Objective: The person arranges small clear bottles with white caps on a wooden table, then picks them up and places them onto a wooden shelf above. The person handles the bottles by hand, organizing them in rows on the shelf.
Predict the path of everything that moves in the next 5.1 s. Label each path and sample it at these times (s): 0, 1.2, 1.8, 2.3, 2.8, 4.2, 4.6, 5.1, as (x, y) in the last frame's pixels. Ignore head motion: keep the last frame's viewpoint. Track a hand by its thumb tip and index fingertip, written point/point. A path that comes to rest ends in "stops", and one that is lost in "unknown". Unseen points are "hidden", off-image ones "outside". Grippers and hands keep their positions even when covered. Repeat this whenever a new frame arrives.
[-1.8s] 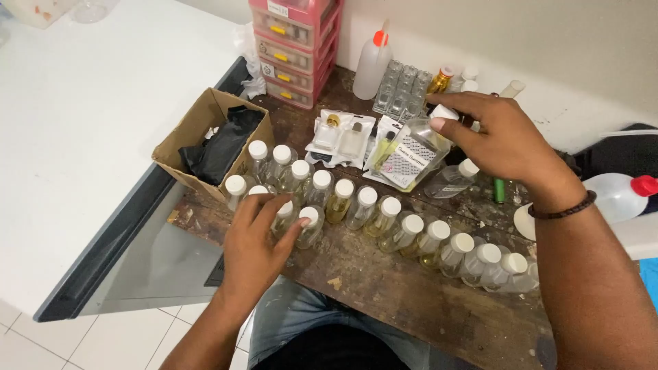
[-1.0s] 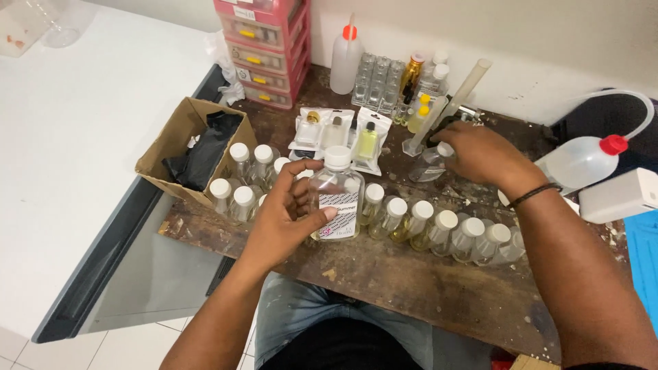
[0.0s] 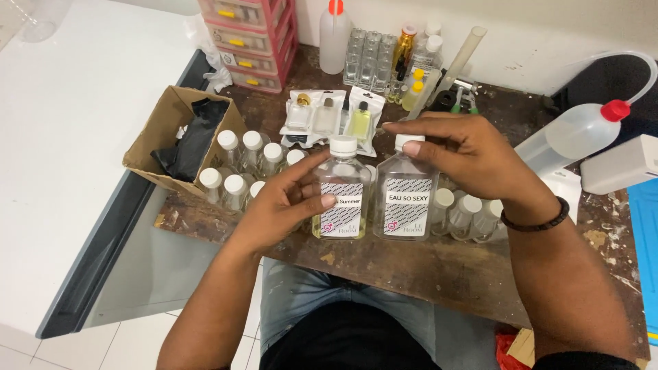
clear white-capped bottle labelled Summer: (341, 191) (342, 195) (354, 204) (449, 239) (465, 246) (625, 272) (562, 243) (559, 235)
clear white-capped bottle labelled Eau So Sexy: (405, 191) (402, 196) (431, 204) (617, 245) (549, 239) hidden (538, 230) (538, 230)
left hand: (329, 201)/(329, 152) (331, 202)/(332, 156) (347, 214)/(347, 171) (458, 266)/(459, 205) (489, 281)/(478, 214) outside (481, 301)/(482, 284) (413, 270)/(413, 260)
right hand: (408, 147)/(387, 125) (404, 154)/(381, 129) (438, 172)/(419, 141) (657, 261)/(646, 219) (585, 251)/(552, 229) (628, 297)/(655, 251) (580, 267)/(576, 225) (567, 260)/(577, 201)

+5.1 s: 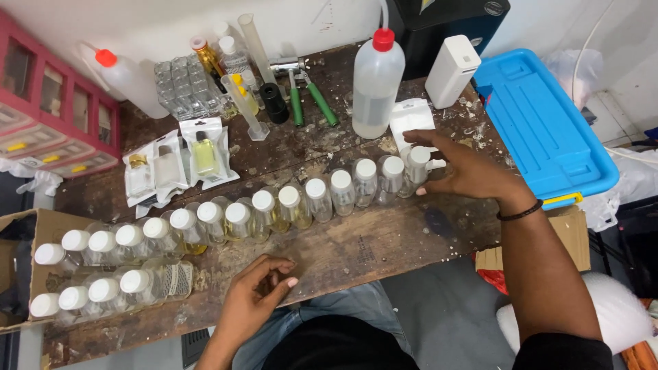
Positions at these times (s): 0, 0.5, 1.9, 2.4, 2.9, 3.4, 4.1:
left hand: (293, 280)/(294, 268) (272, 283)/(275, 274) (223, 288)/(221, 285) (228, 281)/(223, 280) (229, 279)/(225, 282) (220, 279)/(218, 280) (231, 291)/(225, 287)
right hand: (419, 194)/(405, 136) (413, 171)/(412, 103) unknown

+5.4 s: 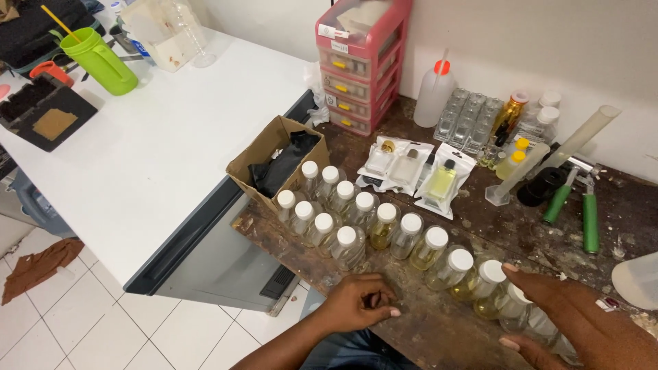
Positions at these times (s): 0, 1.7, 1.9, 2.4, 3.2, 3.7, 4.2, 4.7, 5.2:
small clear bottle with white cap: (624, 342) (624, 342) (624, 342) (624, 342) (624, 342) (625, 341) (634, 344) (629, 342) (640, 332)
left hand: (399, 311)/(395, 301) (397, 281)/(380, 286) (397, 286)/(383, 286) (392, 290)/(381, 291) (566, 327)/(576, 303) (630, 346)/outside (635, 343)/outside (635, 348)/outside (633, 324)/outside

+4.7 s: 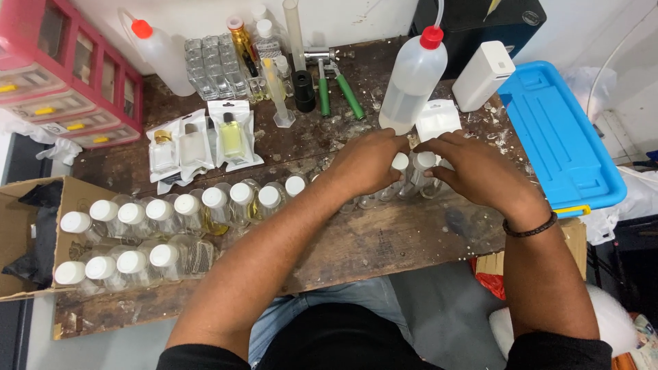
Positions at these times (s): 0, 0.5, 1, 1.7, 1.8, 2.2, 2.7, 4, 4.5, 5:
clear white-capped bottle labelled Summer: hidden (435, 189) (436, 194) (428, 193) (426, 192) (409, 158) hidden (305, 152) stops
clear white-capped bottle labelled Eau So Sexy: (424, 172) (422, 165) (421, 169) (413, 171) (411, 170) (384, 138) (283, 155) (274, 157) stops
small clear bottle with white cap: (396, 174) (397, 162) (395, 160) (393, 154) (391, 150) (341, 133) (261, 162) hidden (258, 161) (258, 161)
small clear bottle with white cap: (346, 190) (346, 190) (346, 190) (346, 190) (346, 190) (346, 190) (346, 190) (346, 190) (351, 187) (333, 154)
small clear bottle with white cap: (370, 185) (370, 185) (370, 185) (370, 185) (370, 185) (370, 185) (370, 185) (370, 185) (368, 178) (360, 158)
left hand: (398, 176)/(405, 155) (390, 161)/(408, 142) (389, 158)/(410, 142) (391, 155)/(405, 138) (391, 151)/(402, 132) (343, 130)/(349, 108) (263, 160)/(262, 142) (274, 154)/(273, 121) (347, 191)/(349, 170) (333, 155)/(335, 134)
right hand: (427, 173)/(421, 151) (431, 171)/(439, 148) (430, 172)/(441, 151) (427, 175)/(425, 153) (427, 172)/(420, 151) (403, 144)/(384, 121) (296, 154)/(279, 138) (320, 150)/(310, 121) (367, 178)/(357, 156) (363, 155)/(356, 137)

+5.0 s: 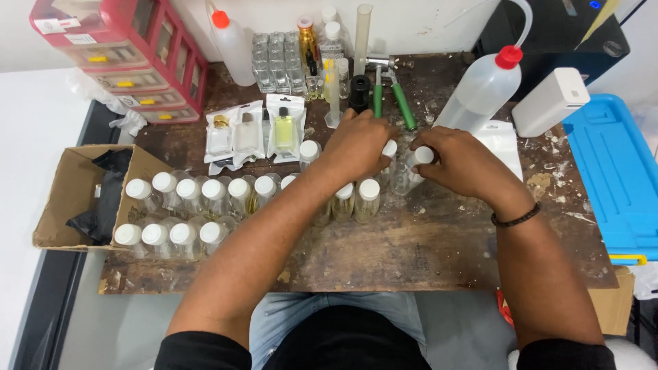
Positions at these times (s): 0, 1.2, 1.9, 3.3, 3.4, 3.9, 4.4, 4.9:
small clear bottle with white cap: (413, 170) hidden (402, 188) stops
small clear bottle with white cap: (266, 194) (259, 199) (252, 171) (242, 170) stops
small white-capped bottle of pale yellow liquid: (290, 197) (290, 197) (279, 200) (260, 173) (260, 173) (260, 173) (260, 173) hidden
small white-capped bottle of yellow liquid: (241, 198) (241, 198) (241, 198) (238, 214) (246, 214) (260, 216) (261, 217) (230, 238)
left hand: (386, 162)/(391, 142) (256, 203)/(264, 174) (254, 169)/(255, 150) (239, 216)/(244, 189) (248, 215)/(253, 188) (269, 210)/(274, 184) (276, 210)/(282, 183) (175, 200)/(178, 175)
right hand: (419, 167)/(413, 148) (310, 199)/(304, 170) (281, 199)/(276, 180) (290, 194)/(287, 171) (299, 205)/(293, 180) (303, 207)/(298, 190) (305, 205)/(299, 182) (256, 201)/(252, 179)

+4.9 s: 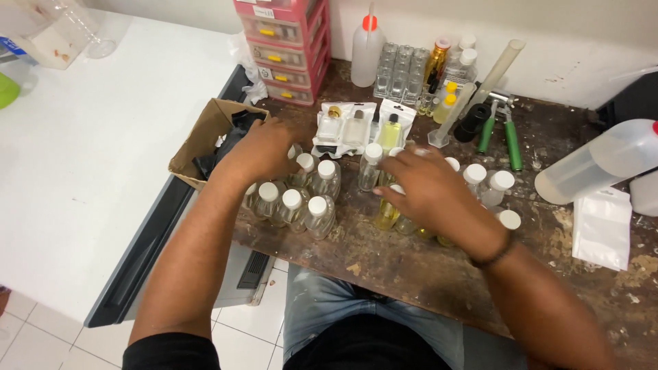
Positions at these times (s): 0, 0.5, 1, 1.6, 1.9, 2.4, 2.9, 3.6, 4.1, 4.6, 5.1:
small clear bottle with white cap: (326, 180) (342, 191) (365, 201) stops
small clear bottle with white cap: (302, 172) (319, 170) (344, 167) (345, 162) stops
small clear bottle with white cap: (285, 156) (285, 156) (285, 156) (305, 172) (323, 185) (338, 193) stops
small clear bottle with white cap: (264, 157) (264, 157) (264, 157) (264, 157) (264, 157) (264, 157) (269, 159) (326, 165) stops
small clear bottle with white cap: (319, 216) (319, 216) (319, 216) (319, 216) (319, 216) (319, 216) (319, 216) (319, 216) (319, 216) (345, 234) (351, 232)
small clear bottle with white cap: (291, 208) (291, 208) (291, 208) (291, 208) (291, 208) (291, 208) (291, 208) (291, 208) (292, 206) (313, 223) (327, 227)
left hand: (300, 169)/(307, 148) (315, 164)/(323, 148) (341, 160)/(350, 143) (298, 174)/(298, 159) (316, 189)/(328, 170) (331, 198)/(341, 176) (269, 159)/(274, 138) (325, 166)/(335, 147) (292, 211)/(297, 184) (310, 228)/(320, 207) (325, 234)/(334, 214)
right hand: (379, 191)/(378, 170) (346, 191)/(339, 175) (367, 203)/(361, 189) (378, 193)/(372, 172) (374, 197)/(369, 177) (368, 199)/(363, 178) (372, 196)/(368, 177) (398, 271)/(400, 257) (335, 236)/(340, 213) (353, 239)/(349, 223) (360, 239)/(351, 221)

